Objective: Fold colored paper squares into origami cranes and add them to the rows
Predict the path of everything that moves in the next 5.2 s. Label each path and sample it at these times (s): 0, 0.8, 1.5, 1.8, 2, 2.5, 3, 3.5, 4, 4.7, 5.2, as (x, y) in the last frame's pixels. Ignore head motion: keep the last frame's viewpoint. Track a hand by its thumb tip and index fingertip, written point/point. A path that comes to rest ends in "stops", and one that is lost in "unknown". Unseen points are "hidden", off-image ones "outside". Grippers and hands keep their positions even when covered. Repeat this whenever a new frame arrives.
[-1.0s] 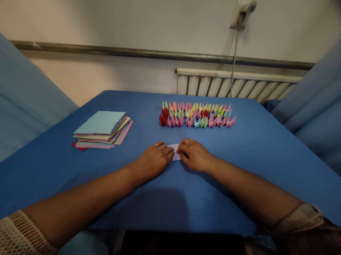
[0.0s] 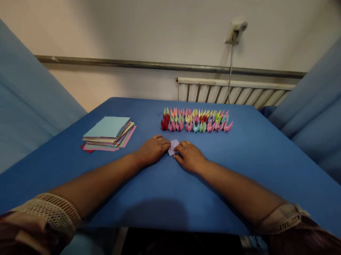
left hand: (168, 150)/(172, 149) (165, 147)/(170, 142) (167, 144)/(167, 142) (167, 147)/(168, 146) (170, 145)/(170, 146) (167, 148)/(168, 144) (165, 154)/(172, 151) (170, 152)/(173, 152) (171, 151)/(172, 152) (169, 148)/(170, 146) (168, 153)/(172, 153)
right hand: (175, 157)/(175, 151) (174, 155)/(171, 152) (171, 157)/(171, 150) (172, 156)/(172, 150) (172, 156)/(172, 149) (172, 156)/(173, 150) (173, 156)/(173, 151) (172, 155)/(175, 152) (171, 155)/(174, 152) (177, 150)/(177, 152) (180, 155)/(176, 155)

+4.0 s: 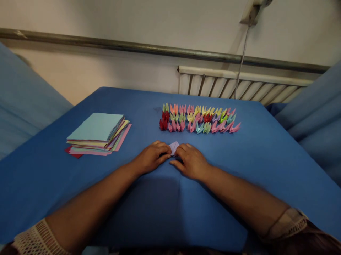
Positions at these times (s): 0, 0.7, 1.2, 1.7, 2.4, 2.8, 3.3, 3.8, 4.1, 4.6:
left hand: (171, 157)/(172, 157) (169, 152)/(170, 149) (168, 159)/(173, 157) (171, 162)/(177, 150) (174, 155)/(175, 153) (167, 147)/(172, 145) (169, 147)/(171, 138) (168, 144)/(173, 151) (170, 146)/(171, 156) (173, 154)/(173, 137)
right hand: (172, 160)/(175, 156) (178, 155)/(178, 155) (181, 161)/(176, 159) (182, 161)/(177, 159) (184, 142)/(182, 145) (183, 139)/(182, 138) (175, 147)/(179, 149) (173, 155)/(176, 144) (178, 145)/(179, 148) (179, 143)/(182, 149)

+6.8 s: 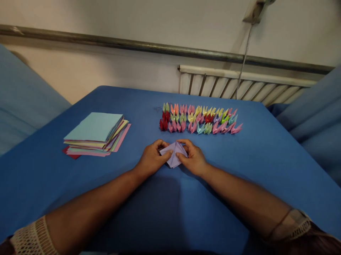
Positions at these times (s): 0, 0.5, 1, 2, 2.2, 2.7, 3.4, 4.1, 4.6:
left hand: (172, 151)/(169, 150) (170, 148)/(165, 149) (167, 148)/(164, 148) (171, 149)/(167, 146) (173, 153)/(172, 147) (166, 144)/(168, 147) (174, 153)/(170, 147) stops
right hand: (177, 154)/(176, 143) (179, 154)/(173, 143) (180, 155)/(173, 145) (177, 153)/(177, 146) (175, 152)/(177, 150) (177, 150)/(179, 151) (176, 153)/(179, 154) (175, 152)/(175, 158) (174, 153)/(171, 152)

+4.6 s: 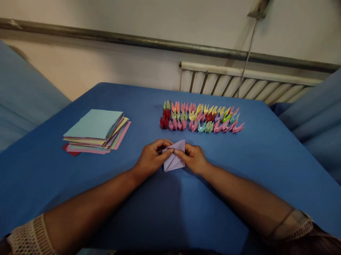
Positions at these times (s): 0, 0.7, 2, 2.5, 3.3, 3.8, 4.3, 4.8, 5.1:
lavender origami paper: (174, 156) (173, 154) (170, 157) (171, 157) (171, 162) (169, 164) (173, 161) stops
left hand: (175, 150)/(171, 147) (172, 153)/(173, 146) (173, 150)/(170, 147) (173, 152)/(172, 148) (177, 160)/(175, 152) (169, 161)/(176, 154) (176, 162)/(177, 157) (175, 161)/(172, 159) (174, 159)/(171, 161)
right hand: (175, 152)/(171, 150) (181, 148)/(180, 148) (183, 145)/(185, 143) (181, 143)/(182, 150) (177, 147)/(181, 149) (181, 153)/(183, 155) (187, 167)/(178, 157) (186, 167)/(182, 154) (185, 167)/(180, 156)

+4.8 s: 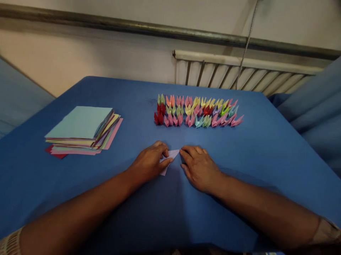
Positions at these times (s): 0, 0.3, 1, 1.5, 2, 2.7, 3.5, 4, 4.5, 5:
left hand: (172, 159)/(169, 157) (171, 157)/(167, 159) (170, 157)/(169, 156) (172, 157)/(174, 155) (171, 156)/(173, 157) (172, 158)/(177, 156) (172, 159)/(177, 157) (170, 159)/(177, 157) (163, 164)/(171, 162) (158, 178)/(168, 172)
right hand: (183, 165)/(179, 151) (183, 165)/(177, 154) (183, 165)/(178, 153) (183, 165)/(179, 152) (183, 165)/(177, 152) (181, 165)/(176, 149) (179, 167)/(178, 149) (177, 169)/(176, 149) (173, 173)/(172, 151) (170, 184)/(169, 159)

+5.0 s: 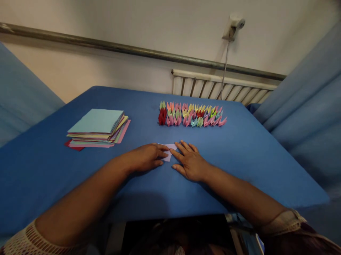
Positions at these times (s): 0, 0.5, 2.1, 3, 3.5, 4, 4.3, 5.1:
lavender origami paper: (168, 152) (168, 153) (169, 139) (175, 147) (176, 145) (177, 145) (176, 146) (174, 146)
left hand: (163, 164)/(171, 160) (165, 162)/(169, 155) (171, 139)/(172, 139) (173, 158)/(181, 146) (174, 155)/(179, 152) (174, 150)/(174, 152) (173, 150)/(170, 153) (171, 148)/(168, 151)
right hand: (173, 168)/(171, 150) (172, 164)/(174, 146) (167, 149)/(168, 146) (177, 147)/(177, 142) (181, 157)/(177, 151) (183, 150)/(183, 152) (184, 148)/(185, 150) (181, 156)/(175, 152)

